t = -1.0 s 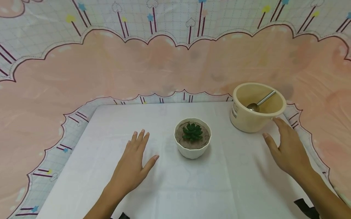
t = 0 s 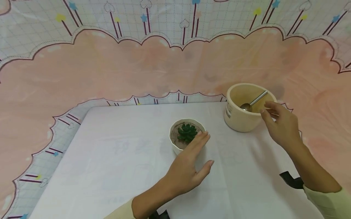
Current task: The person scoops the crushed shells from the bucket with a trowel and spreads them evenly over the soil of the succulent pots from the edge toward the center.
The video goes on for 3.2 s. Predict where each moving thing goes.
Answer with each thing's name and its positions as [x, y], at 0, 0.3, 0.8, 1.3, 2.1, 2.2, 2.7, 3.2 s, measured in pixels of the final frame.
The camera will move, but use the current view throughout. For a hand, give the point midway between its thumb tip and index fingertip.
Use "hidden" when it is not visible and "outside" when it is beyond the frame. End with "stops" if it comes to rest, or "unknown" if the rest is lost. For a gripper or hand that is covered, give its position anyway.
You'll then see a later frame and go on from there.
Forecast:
metal scoop trowel: [252, 103] [252, 103] [252, 104] [252, 104] [249, 103] [248, 103] [250, 99] [254, 91]
left hand: [207, 147] [219, 137] [234, 123] [238, 110] [235, 103] stops
right hand: [260, 106] [259, 98] [253, 98] [252, 98] [249, 93] [248, 92] [250, 85] [262, 76]

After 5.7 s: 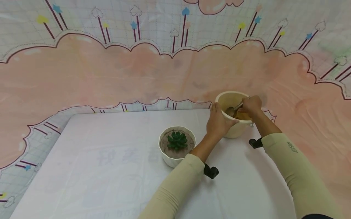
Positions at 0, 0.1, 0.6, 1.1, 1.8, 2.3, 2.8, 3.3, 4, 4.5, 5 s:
metal scoop trowel: [235, 109] [235, 109] [234, 107] [232, 109] [233, 111] [234, 112] [234, 111] [235, 108] [237, 104] [240, 101] [245, 99]
right hand: [240, 102] [239, 101] [234, 99] [230, 102] [229, 106] [231, 107] [233, 104] [238, 100] [244, 97] [252, 96] [257, 97]

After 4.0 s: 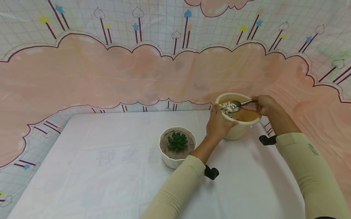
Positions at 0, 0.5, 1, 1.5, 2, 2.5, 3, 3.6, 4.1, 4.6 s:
metal scoop trowel: [237, 105] [240, 103] [245, 100] [246, 101] [244, 101] [236, 105] [226, 112] [218, 122] [215, 127] [209, 138]
left hand: [223, 111] [223, 111] [223, 112] [223, 112] [221, 112] [219, 112] [206, 121] [173, 140] [168, 147] [168, 147]
right hand: [244, 98] [252, 97] [257, 98] [259, 99] [257, 100] [248, 102] [239, 107] [231, 115] [229, 120] [224, 130]

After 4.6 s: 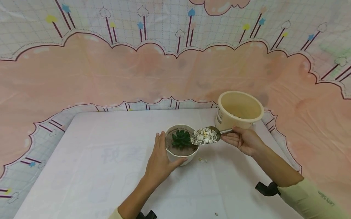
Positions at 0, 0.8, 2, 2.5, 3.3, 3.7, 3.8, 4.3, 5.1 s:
metal scoop trowel: [212, 135] [213, 135] [214, 131] [212, 130] [210, 128] stops
right hand: [226, 128] [226, 127] [229, 123] [227, 122] [224, 119] stops

